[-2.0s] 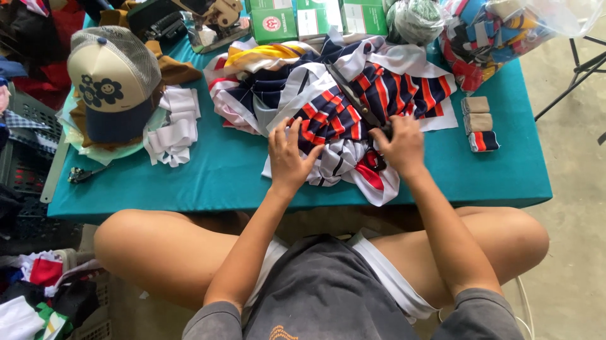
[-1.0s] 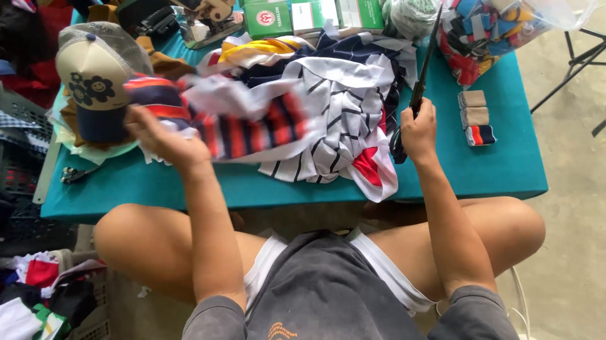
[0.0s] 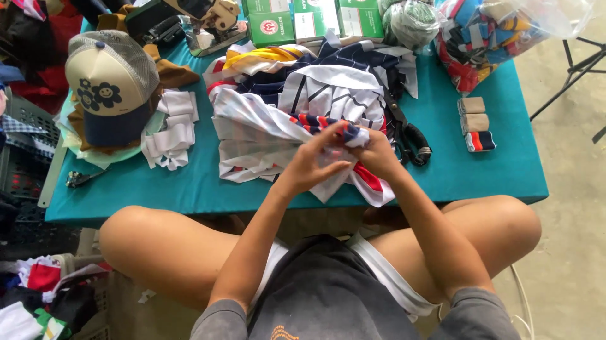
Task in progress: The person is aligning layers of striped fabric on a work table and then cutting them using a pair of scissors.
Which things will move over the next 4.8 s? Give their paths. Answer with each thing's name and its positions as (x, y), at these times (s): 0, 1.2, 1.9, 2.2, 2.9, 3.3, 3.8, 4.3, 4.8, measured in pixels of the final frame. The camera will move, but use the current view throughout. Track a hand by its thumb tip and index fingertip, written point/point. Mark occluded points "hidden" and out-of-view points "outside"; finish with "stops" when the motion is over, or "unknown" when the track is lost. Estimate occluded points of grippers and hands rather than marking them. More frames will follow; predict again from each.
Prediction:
navy, red and white striped fabric: (294, 137) (323, 164) (349, 151) (354, 149) (363, 145) (329, 137) (337, 147) (333, 154) (322, 170)
left hand: (356, 167)/(348, 119) (343, 172)/(325, 171) (289, 142)/(294, 144) (281, 144)/(277, 131) (248, 118)/(246, 113) (363, 191)/(363, 157) (293, 146)/(299, 139) (309, 184)/(317, 165) (337, 189)/(354, 147)
right hand: (340, 151)/(339, 140) (379, 165)/(368, 152) (424, 115)/(420, 104) (433, 108)/(439, 108) (463, 127)/(462, 115) (363, 178)/(361, 163) (404, 125)/(397, 119) (399, 133)/(392, 127) (348, 181)/(334, 164)

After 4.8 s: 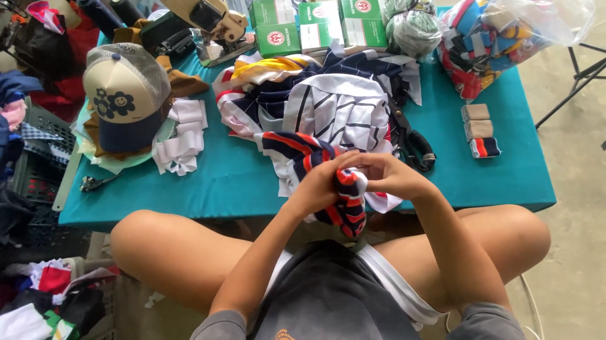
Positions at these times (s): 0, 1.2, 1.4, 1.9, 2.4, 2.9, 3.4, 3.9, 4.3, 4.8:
navy, red and white striped fabric: (327, 175) (369, 169) (390, 188) (420, 162) (377, 138) (350, 106) (346, 106) (360, 111) (360, 107) (355, 103)
left hand: (341, 194)/(358, 153) (337, 180)/(326, 151) (314, 175)/(299, 175) (281, 157)/(285, 163) (266, 78)/(272, 91) (294, 154)/(278, 168) (297, 150)/(292, 158) (294, 145)/(296, 149) (272, 123)/(277, 126) (301, 157)/(288, 164)
right hand: (352, 186)/(338, 169) (421, 133)/(410, 139) (475, 123)/(471, 127) (562, 115)/(540, 102) (499, 42)/(507, 57) (439, 135)/(450, 134) (426, 141)/(421, 139) (473, 122)/(458, 108) (461, 124)/(459, 124) (441, 139)/(446, 134)

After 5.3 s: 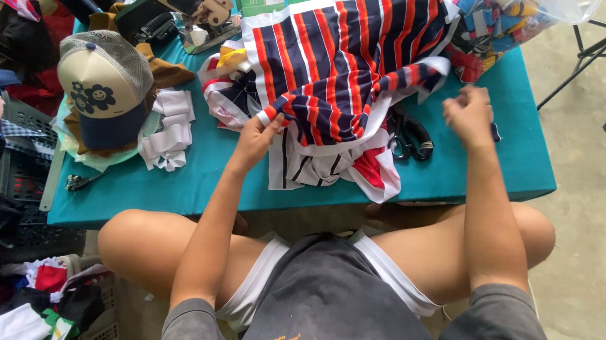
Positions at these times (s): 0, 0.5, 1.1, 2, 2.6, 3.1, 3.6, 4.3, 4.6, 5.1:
large black scissors: (403, 130) (405, 129) (445, 176) (388, 216) (342, 204) hidden (295, 101) (296, 107) hidden (289, 190)
left hand: (281, 120)/(285, 114) (291, 123)/(297, 137) (322, 74)/(310, 73) (302, 137)/(305, 131) (264, 122)/(269, 125) (308, 162)/(298, 152) (306, 136)/(297, 141) (310, 114)/(310, 125) (297, 99)/(308, 101) (303, 109)/(304, 116)
right hand: (444, 101)/(456, 90) (400, 145)/(412, 140) (434, 166)/(427, 179) (399, 199)/(399, 202) (395, 206)/(390, 218) (377, 126)/(383, 151) (354, 84)/(359, 110) (367, 86)/(372, 113) (369, 147)/(381, 163) (365, 181)/(369, 183)

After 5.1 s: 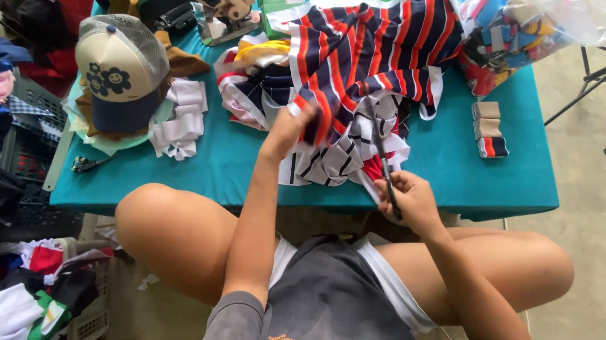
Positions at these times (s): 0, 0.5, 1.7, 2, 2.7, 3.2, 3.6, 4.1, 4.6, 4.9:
navy, red and white striped fabric: (365, 59) (368, 62) (374, 67) (371, 63) (364, 63) (361, 62) (364, 59) (360, 68) stops
large black scissors: (382, 156) (396, 153) (431, 154) (412, 150) (401, 154) (388, 144) (376, 153) (369, 163) (375, 158) (373, 158)
left hand: (319, 104)/(319, 112) (300, 32)/(298, 15) (316, 123)/(293, 112) (323, 95)/(300, 100) (311, 119)/(303, 67) (315, 126)/(294, 131) (320, 118)/(307, 122) (324, 125)/(315, 137) (304, 110)/(309, 132) (307, 109)/(321, 98)
right hand: (376, 181)/(379, 184) (389, 178)/(394, 185) (429, 157)/(422, 170) (417, 160)/(410, 172) (398, 171)/(399, 185) (393, 170)/(393, 183) (379, 184)/(381, 193) (363, 201)/(369, 207) (368, 194)/(371, 197) (362, 199)/(365, 198)

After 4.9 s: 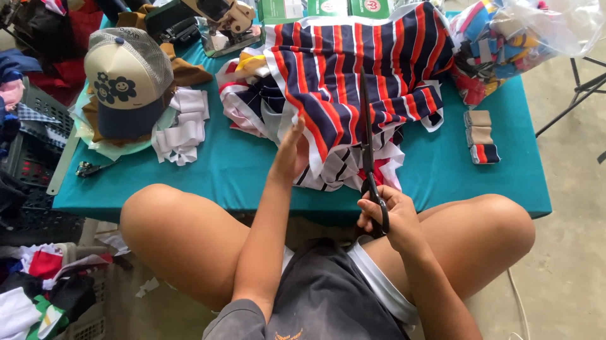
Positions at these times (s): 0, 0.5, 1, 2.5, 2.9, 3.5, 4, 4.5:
large black scissors: (367, 161) (370, 165) (365, 206) (334, 159) (342, 164) stops
left hand: (304, 113)/(318, 103) (324, 159)/(317, 123) (299, 111)/(305, 103) (330, 121)/(317, 103) (328, 124)/(320, 96) (318, 134)/(312, 98) (322, 136)/(314, 98) (308, 84)/(324, 95)
right hand: (357, 200)/(361, 199) (374, 200)/(372, 202) (387, 254)/(360, 249) (339, 191)/(333, 196) (351, 208)/(340, 206) (356, 211)/(336, 211) (353, 209)/(339, 208) (341, 208)/(336, 206)

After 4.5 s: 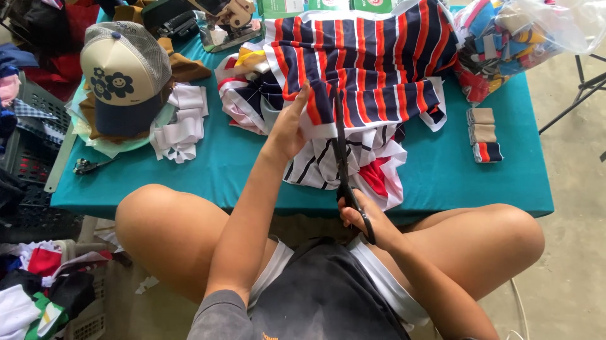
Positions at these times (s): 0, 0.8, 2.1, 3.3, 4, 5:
left hand: (308, 82)/(324, 94) (297, 87)/(308, 93) (299, 86)/(306, 93) (295, 86)/(302, 92) (294, 84)/(301, 91) (293, 80)/(299, 86)
right hand: (341, 208)/(336, 206) (330, 214)/(332, 212) (339, 217)/(331, 216) (336, 214)/(333, 218) (332, 214)/(333, 218) (331, 211)/(336, 219)

